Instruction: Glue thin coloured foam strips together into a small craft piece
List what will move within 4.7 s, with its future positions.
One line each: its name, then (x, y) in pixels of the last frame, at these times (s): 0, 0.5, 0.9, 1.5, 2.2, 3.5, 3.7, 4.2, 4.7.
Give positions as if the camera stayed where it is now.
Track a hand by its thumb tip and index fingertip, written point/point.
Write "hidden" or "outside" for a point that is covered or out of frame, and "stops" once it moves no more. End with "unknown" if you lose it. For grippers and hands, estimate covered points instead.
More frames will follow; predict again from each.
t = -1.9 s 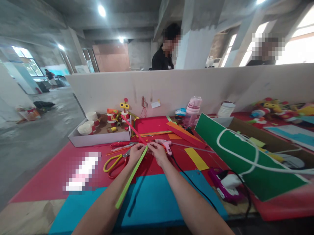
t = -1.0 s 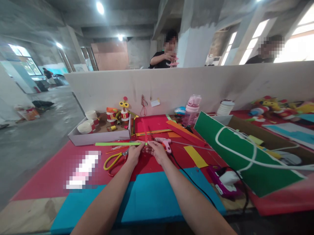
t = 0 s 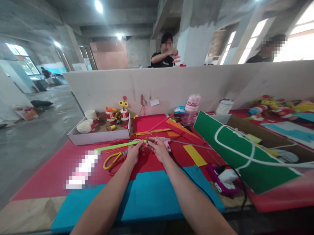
lime green foam strip: (120, 146) (121, 145) (122, 146) (124, 146) (124, 146) (124, 138) (124, 138) (130, 130) (130, 128)
red foam strip: (157, 127) (148, 133) (140, 135) (149, 134) (150, 134) (153, 134) (149, 133) (154, 133) (155, 135)

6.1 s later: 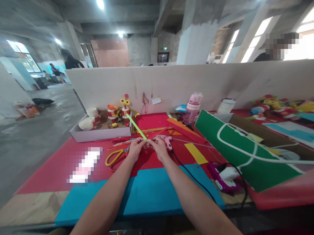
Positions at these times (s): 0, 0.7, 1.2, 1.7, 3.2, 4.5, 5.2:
lime green foam strip: (137, 128) (136, 128) (137, 127) (138, 125) (139, 125) (156, 130) (163, 129)
red foam strip: (159, 133) (159, 134) (164, 140) (137, 162) (126, 153) (133, 129) (137, 127)
right hand: (148, 139)/(150, 141) (148, 140)/(150, 140) (148, 141)/(149, 141) (146, 142)/(146, 142) (144, 144)/(144, 143) (147, 140)/(150, 140) (150, 139)/(151, 139)

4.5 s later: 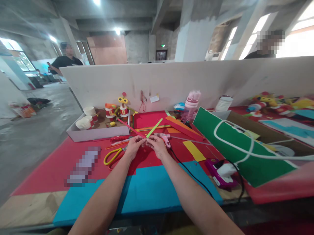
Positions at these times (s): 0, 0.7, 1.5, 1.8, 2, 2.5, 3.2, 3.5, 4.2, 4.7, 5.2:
lime green foam strip: (155, 128) (162, 127) (162, 153) (165, 151) (147, 150) (123, 145) (125, 145) (127, 145) (124, 145) stops
red foam strip: (131, 128) (135, 126) (134, 126) (137, 125) (139, 124) (138, 123) (140, 120) (140, 119) (141, 121) (143, 123) (145, 124)

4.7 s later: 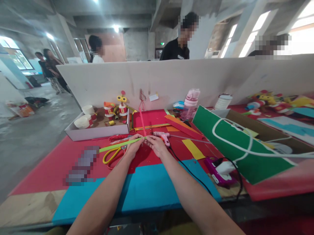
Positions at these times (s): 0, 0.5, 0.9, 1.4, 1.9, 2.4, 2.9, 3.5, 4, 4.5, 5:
lime green foam strip: (121, 145) (122, 144) (121, 143) (120, 142) (120, 143) (119, 142) (144, 119) (145, 117) (142, 117) (143, 121) (147, 115)
red foam strip: (142, 121) (144, 122) (142, 121) (148, 113) (166, 149) (156, 167) (129, 146) (129, 140) (126, 142) (127, 140) (127, 138)

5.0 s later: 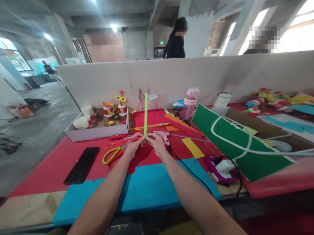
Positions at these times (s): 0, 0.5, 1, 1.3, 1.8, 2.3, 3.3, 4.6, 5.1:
lime green foam strip: (146, 115) (148, 118) (152, 118) (157, 119) (132, 164) (134, 164) (121, 145) (122, 140) (121, 140)
red foam strip: (126, 138) (125, 140) (124, 130) (126, 129) (127, 129) (127, 129) (140, 132) (144, 130) (144, 130)

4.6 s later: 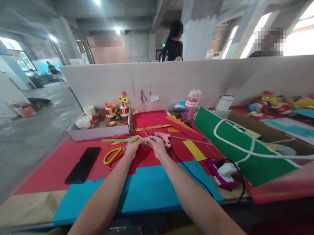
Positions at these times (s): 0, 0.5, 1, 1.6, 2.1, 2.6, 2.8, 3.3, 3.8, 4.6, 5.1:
lime green foam strip: (124, 140) (122, 141) (122, 139) (123, 139) (125, 137) (123, 140) (124, 140) (124, 138) (130, 127) stops
red foam strip: (146, 131) (146, 131) (148, 132) (147, 128) (148, 127) (146, 131) (145, 132) (146, 131) (152, 130) (156, 137) (136, 162)

